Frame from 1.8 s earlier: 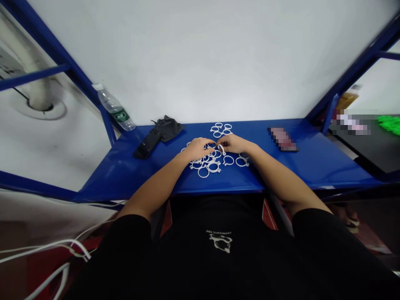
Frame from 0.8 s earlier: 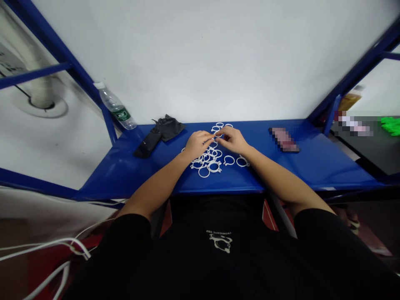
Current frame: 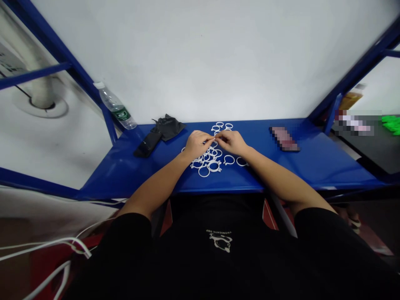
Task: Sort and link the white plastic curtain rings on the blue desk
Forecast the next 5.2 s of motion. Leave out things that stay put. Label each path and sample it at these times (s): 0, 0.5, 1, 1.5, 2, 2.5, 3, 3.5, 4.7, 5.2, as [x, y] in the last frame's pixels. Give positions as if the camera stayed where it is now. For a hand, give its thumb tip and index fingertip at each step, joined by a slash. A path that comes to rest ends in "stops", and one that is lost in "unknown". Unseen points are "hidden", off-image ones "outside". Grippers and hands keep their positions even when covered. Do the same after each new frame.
white plastic curtain ring: [214, 142] [226, 135] [227, 132] stops
white plastic curtain ring: [229, 159] [229, 159] [229, 159] [229, 159] [227, 147] [218, 144] [214, 142] [214, 142] [225, 135] [225, 135]
white plastic curtain ring: [245, 154] [245, 154] [245, 154] [245, 154] [245, 154] hidden hidden hidden [242, 152] [224, 141]
left hand: [214, 139]/[214, 141] [214, 141]/[217, 139] [215, 143]/[217, 143] [216, 144]/[217, 145] [216, 148]/[218, 145] [216, 143]/[216, 141] [214, 139]/[215, 139] [213, 138]/[214, 139] [206, 140]/[203, 140] [211, 143]/[209, 143]
right hand: [216, 139]/[214, 140] [227, 140]/[223, 139] [227, 138]/[225, 136] [231, 149]/[232, 145] [228, 145]/[228, 146] [218, 143]/[219, 144] [216, 139]/[214, 139] [216, 139]/[214, 139] [237, 156]/[239, 148] [224, 139]/[227, 140]

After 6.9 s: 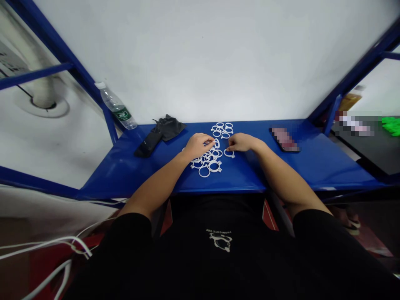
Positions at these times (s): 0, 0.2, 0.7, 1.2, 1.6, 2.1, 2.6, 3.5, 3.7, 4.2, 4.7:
white plastic curtain ring: [229, 152] [226, 150] [226, 150] [226, 150] [226, 150] [226, 150] [225, 146] [215, 143] [215, 143] [216, 141] hidden
white plastic curtain ring: [216, 143] [217, 142] [215, 143] [215, 142] [215, 141] [225, 137] hidden hidden hidden hidden hidden
right hand: [227, 151]/[231, 150] [220, 142]/[220, 140] [213, 140]/[212, 139] [215, 141]/[214, 142] [215, 140]/[213, 139] [224, 142]/[221, 142] [222, 142]/[222, 144] [214, 140]/[212, 140] [215, 140]/[212, 141] [216, 138]/[215, 140] [221, 142]/[216, 142]

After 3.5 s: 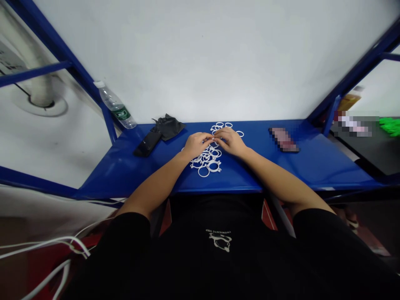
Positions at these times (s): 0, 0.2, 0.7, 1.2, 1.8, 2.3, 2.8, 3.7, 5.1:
white plastic curtain ring: hidden hidden hidden hidden hidden hidden [208, 147] [213, 144] [230, 133]
left hand: [212, 140]/[213, 138] [212, 141]/[213, 138] [214, 141]/[215, 137] [210, 145]/[213, 147] [213, 144]/[213, 146] [212, 141]/[213, 143] [204, 137]/[206, 138] [213, 143]/[214, 141] [200, 142]/[202, 142]
right hand: [214, 139]/[212, 140] [214, 140]/[212, 141] [216, 138]/[215, 140] [221, 142]/[216, 142] [215, 143]/[211, 143] [215, 140]/[214, 141] [218, 140]/[216, 138] [215, 141]/[212, 140] [226, 131]/[226, 132]

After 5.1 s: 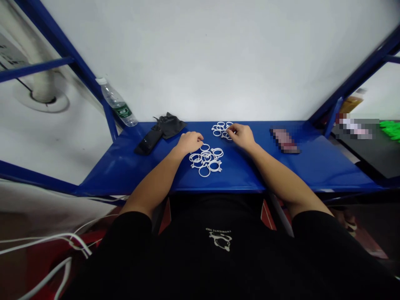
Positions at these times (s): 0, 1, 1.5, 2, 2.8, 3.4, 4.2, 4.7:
white plastic curtain ring: [205, 148] [212, 144] [214, 145] [216, 144] [226, 143] stops
white plastic curtain ring: hidden hidden hidden hidden [200, 143] [210, 137] [215, 141] [215, 142]
left hand: [201, 141]/[203, 141] [212, 140]/[214, 140] [214, 140]/[215, 140] [214, 139]/[214, 140] [195, 143]/[198, 143] [209, 137]/[207, 145] [213, 139]/[214, 137] [213, 138]/[215, 139]
right hand: [227, 131]/[227, 132] [214, 141]/[213, 142] [215, 141]/[214, 142] [216, 140]/[215, 142] [221, 138]/[219, 138] [212, 145]/[211, 140] [215, 140]/[210, 137] [215, 139]/[212, 139]

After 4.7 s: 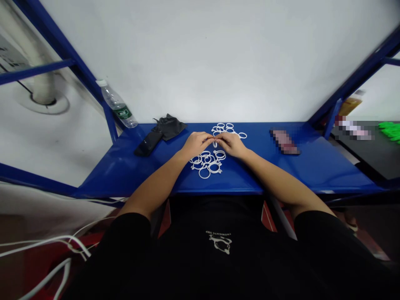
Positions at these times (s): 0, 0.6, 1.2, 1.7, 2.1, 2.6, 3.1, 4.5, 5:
white plastic curtain ring: [215, 143] [223, 136] hidden hidden hidden hidden hidden hidden hidden
white plastic curtain ring: [220, 153] [221, 152] [219, 144] [217, 144] [227, 135] hidden hidden hidden hidden
white plastic curtain ring: [221, 157] [221, 157] [221, 157] [221, 157] [221, 157] [222, 154] [217, 143] [230, 131] hidden
white plastic curtain ring: [187, 151] [187, 151] hidden hidden hidden hidden hidden [186, 151] [207, 140]
left hand: [213, 139]/[215, 140] [215, 152]/[215, 153] [213, 142]/[214, 143] [214, 143]/[214, 145] [212, 141]/[213, 140] [213, 146]/[214, 145] [214, 143]/[215, 143] [188, 148]/[189, 146] [204, 137]/[203, 138]
right hand: [215, 140]/[212, 141] [222, 136]/[219, 136] [217, 142]/[214, 140] [214, 147]/[212, 144] [222, 138]/[221, 131] [221, 150]/[217, 152] [216, 140]/[215, 141] [228, 131]/[225, 127] [217, 141]/[213, 136]

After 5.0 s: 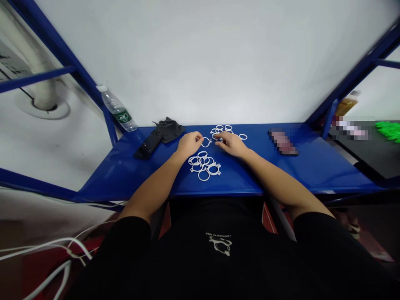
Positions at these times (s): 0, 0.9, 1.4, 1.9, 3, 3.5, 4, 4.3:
white plastic curtain ring: [206, 142] [211, 145] [229, 133] hidden hidden hidden hidden hidden
white plastic curtain ring: [202, 155] [202, 155] [202, 155] [206, 145] [211, 146] [229, 133] hidden hidden
white plastic curtain ring: hidden hidden [206, 159] [206, 159] [206, 159] [205, 157] [206, 142] [208, 144]
left hand: [203, 139]/[202, 140] [212, 144]/[214, 145] [203, 148]/[209, 147] [204, 143]/[205, 143] [213, 145]/[210, 144] [209, 156]/[209, 152] [206, 142]/[208, 141] [206, 143]/[209, 142]
right hand: [216, 143]/[212, 138] [215, 145]/[211, 145] [227, 132]/[224, 130] [215, 144]/[212, 141] [215, 145]/[211, 146] [227, 133]/[224, 130] [216, 144]/[212, 140] [212, 147]/[209, 145]

